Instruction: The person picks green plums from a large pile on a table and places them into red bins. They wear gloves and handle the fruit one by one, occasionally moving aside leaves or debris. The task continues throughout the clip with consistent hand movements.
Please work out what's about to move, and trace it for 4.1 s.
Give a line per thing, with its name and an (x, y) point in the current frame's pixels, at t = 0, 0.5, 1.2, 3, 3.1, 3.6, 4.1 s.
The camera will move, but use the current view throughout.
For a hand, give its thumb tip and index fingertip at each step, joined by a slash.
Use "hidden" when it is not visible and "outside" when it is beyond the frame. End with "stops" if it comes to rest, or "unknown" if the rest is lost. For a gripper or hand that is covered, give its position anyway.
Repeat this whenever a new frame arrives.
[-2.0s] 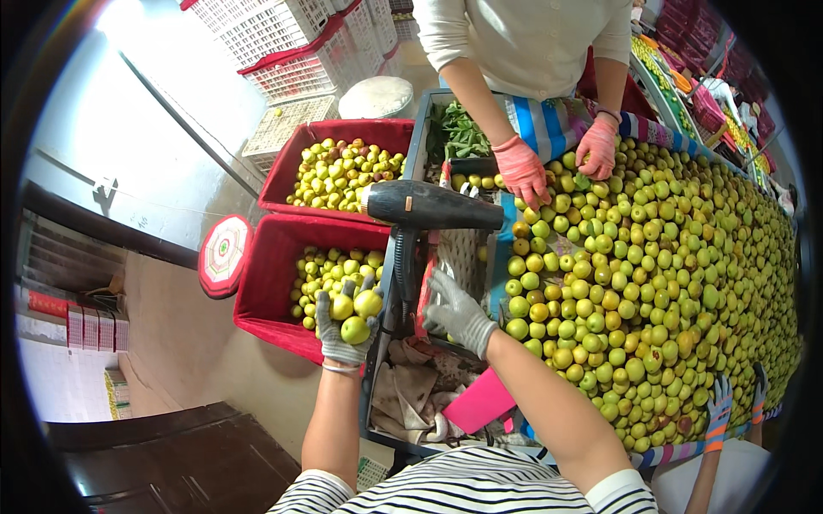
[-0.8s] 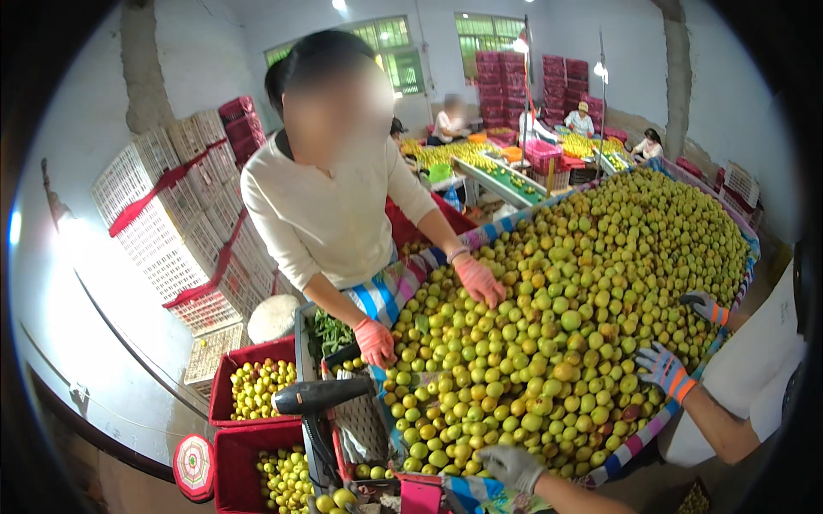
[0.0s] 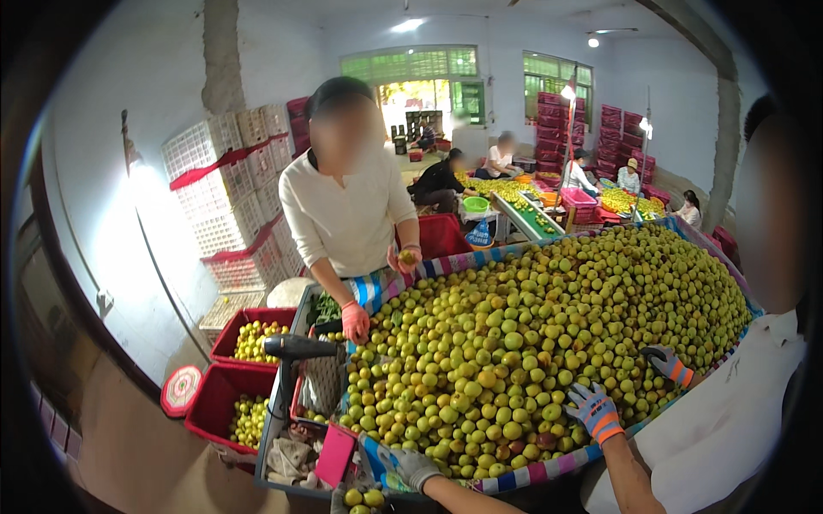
handful of green plums: (363, 500) (240, 456) hidden hidden hidden hidden hidden
large green plum: hidden hidden hidden (387, 391) (338, 363) hidden hidden
left hand: (332, 485)/(359, 489) (219, 441)/(236, 439) (264, 420)/(273, 430) (351, 416)/(351, 407) (347, 416)/(348, 408) (343, 413)/(345, 404) (339, 412)/(341, 399)
right hand: (398, 465)/(389, 448) (396, 467)/(396, 453) (417, 477)/(419, 464) (394, 374)/(376, 382) (349, 350)/(336, 356) (380, 448)/(364, 430) (374, 419)/(367, 406)

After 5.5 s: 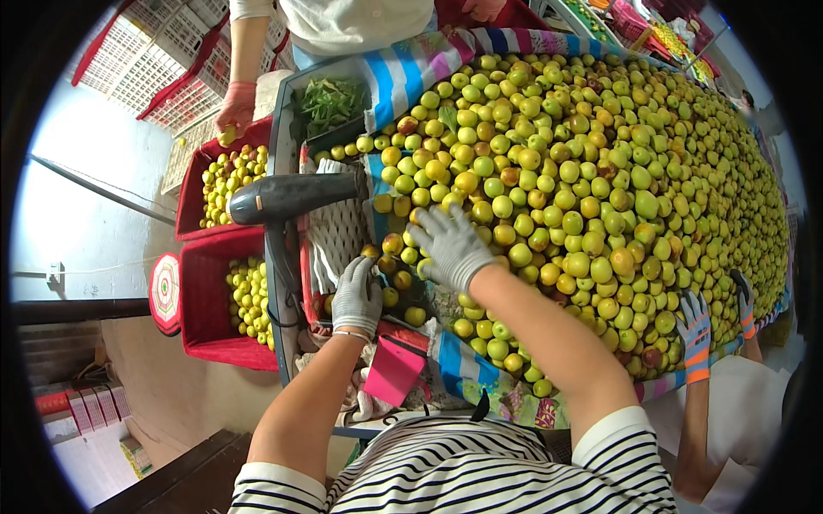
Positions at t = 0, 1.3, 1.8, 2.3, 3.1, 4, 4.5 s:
dark red plum: hidden hidden (489, 277) (373, 185) hidden hidden hidden
right hand: (427, 263)/(416, 231) (415, 291)/(417, 288) (487, 296)/(476, 264) (484, 287)/(483, 280) (414, 305)/(397, 267) (443, 205)/(450, 165) (403, 287)/(392, 254)

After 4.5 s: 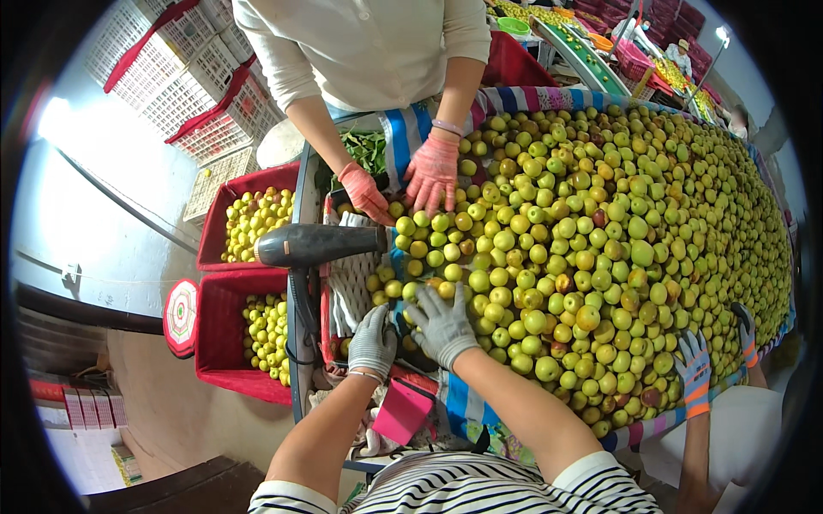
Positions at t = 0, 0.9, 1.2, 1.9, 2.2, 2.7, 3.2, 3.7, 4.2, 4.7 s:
pair of yellow-green plums: hidden hidden hidden hidden hidden hidden hidden (490, 365) (490, 398) (493, 397)
green plum: hidden hidden hidden hidden hidden hidden hidden hidden (480, 290) (239, 237)
left hand: (388, 332)/(385, 306) (387, 331)/(385, 307) (384, 332)/(383, 309) (386, 332)/(386, 309) (384, 331)/(385, 309) (386, 332)/(388, 311) (381, 331)/(383, 311) (404, 313)/(405, 292) (491, 295)/(487, 283) (293, 250)/(304, 237)
right hand: (416, 334)/(407, 304) (466, 320)/(450, 304) (438, 296)/(435, 289) (507, 293)/(513, 270) (494, 258)/(494, 249) (464, 259)/(461, 250) (433, 321)/(432, 312) (481, 370)/(473, 360) (482, 392)/(470, 380) (494, 384)/(479, 379)

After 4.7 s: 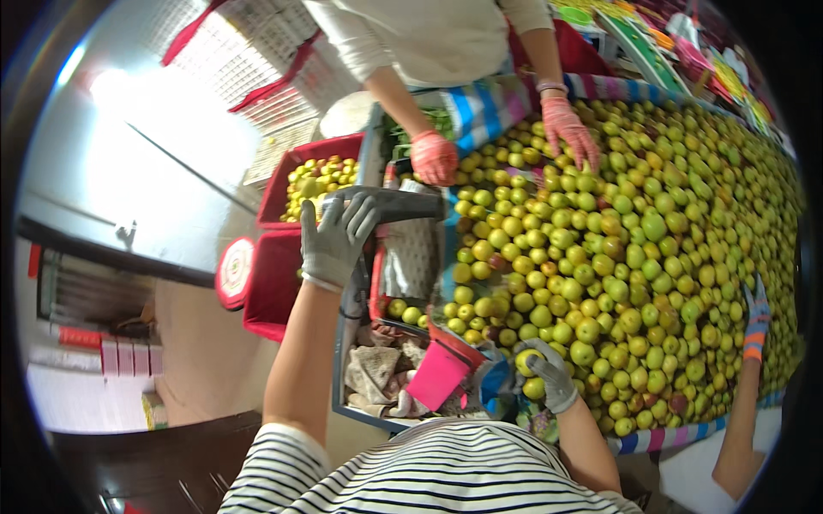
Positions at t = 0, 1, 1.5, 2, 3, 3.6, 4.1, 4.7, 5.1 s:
pair of yellow-green plums: (530, 373) (581, 358) (584, 361) (573, 367) (559, 371) (559, 364) stops
left hand: (359, 204)/(371, 195) (501, 300)/(511, 281) (534, 322)/(543, 285) (467, 264)/(454, 233) (487, 248)/(485, 218) (555, 344)/(573, 305) (509, 326)/(527, 288) (515, 301)/(523, 280) (531, 302)/(540, 280)
right hand: (533, 358)/(520, 353) (602, 341)/(577, 331) (610, 345)/(580, 334) (595, 350)/(565, 344) (577, 353)/(541, 355) (577, 346)/(551, 339) (578, 343)/(553, 337) (580, 344)/(553, 337) (574, 342)/(546, 337)

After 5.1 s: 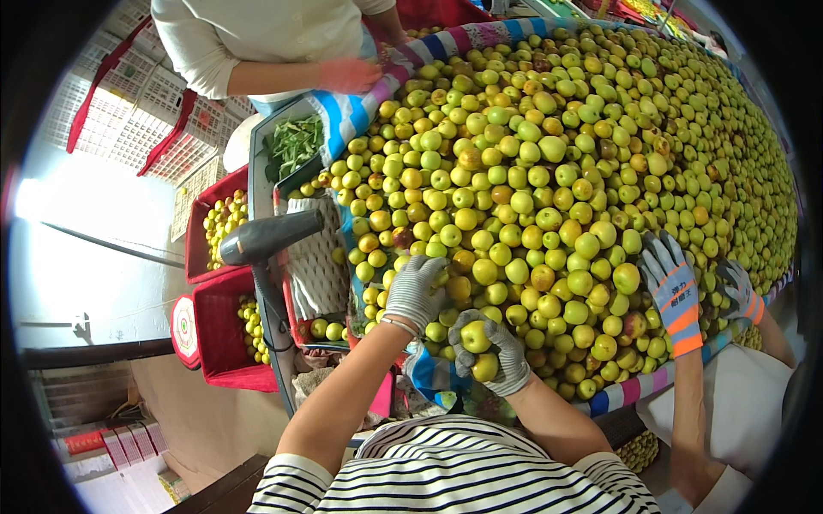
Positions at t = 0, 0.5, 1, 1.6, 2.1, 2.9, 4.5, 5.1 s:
pair of yellow-green plums: (480, 348) (477, 367) (477, 369) (481, 356) (484, 345) (328, 319) (369, 304) (370, 301)
yellow plum: hidden hidden (481, 248) (447, 302) hidden hidden hidden hidden
left hand: (443, 286)/(444, 260) (530, 286)/(552, 274) (474, 258)/(469, 230) (429, 319)/(438, 310) (348, 285)/(354, 273) (326, 306)/(323, 296) (380, 304)/(362, 288) (380, 301)/(358, 287)
right hand: (491, 321)/(461, 322) (487, 340)/(445, 344) (486, 341)/(452, 347) (496, 326)/(464, 333) (500, 315)/(469, 318) (408, 284)/(401, 238) (395, 286)/(379, 279) (313, 224)/(317, 189)

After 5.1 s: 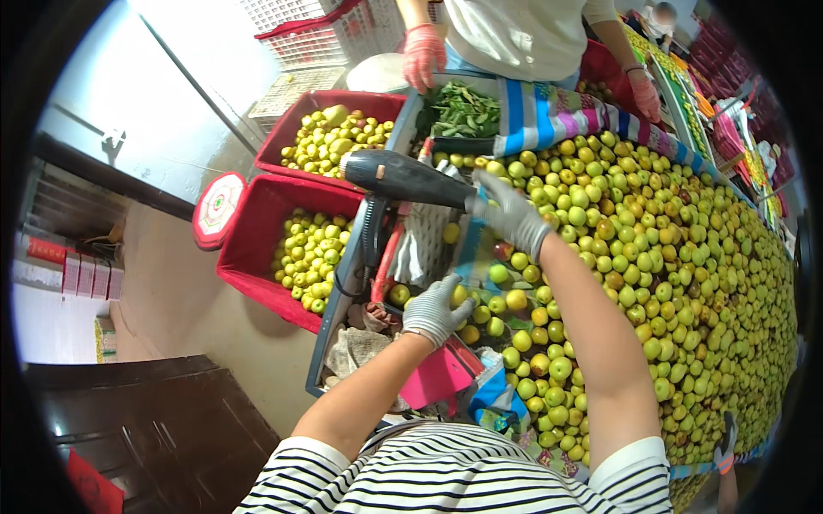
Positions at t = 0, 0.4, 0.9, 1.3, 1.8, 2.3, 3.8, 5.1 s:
right hand: (469, 203)/(478, 172) (531, 249)/(548, 213) (474, 273)/(483, 245) (500, 355)/(498, 315) (494, 363)/(479, 341) (528, 281)/(533, 258) (551, 234)/(581, 214) (496, 384)/(491, 351)

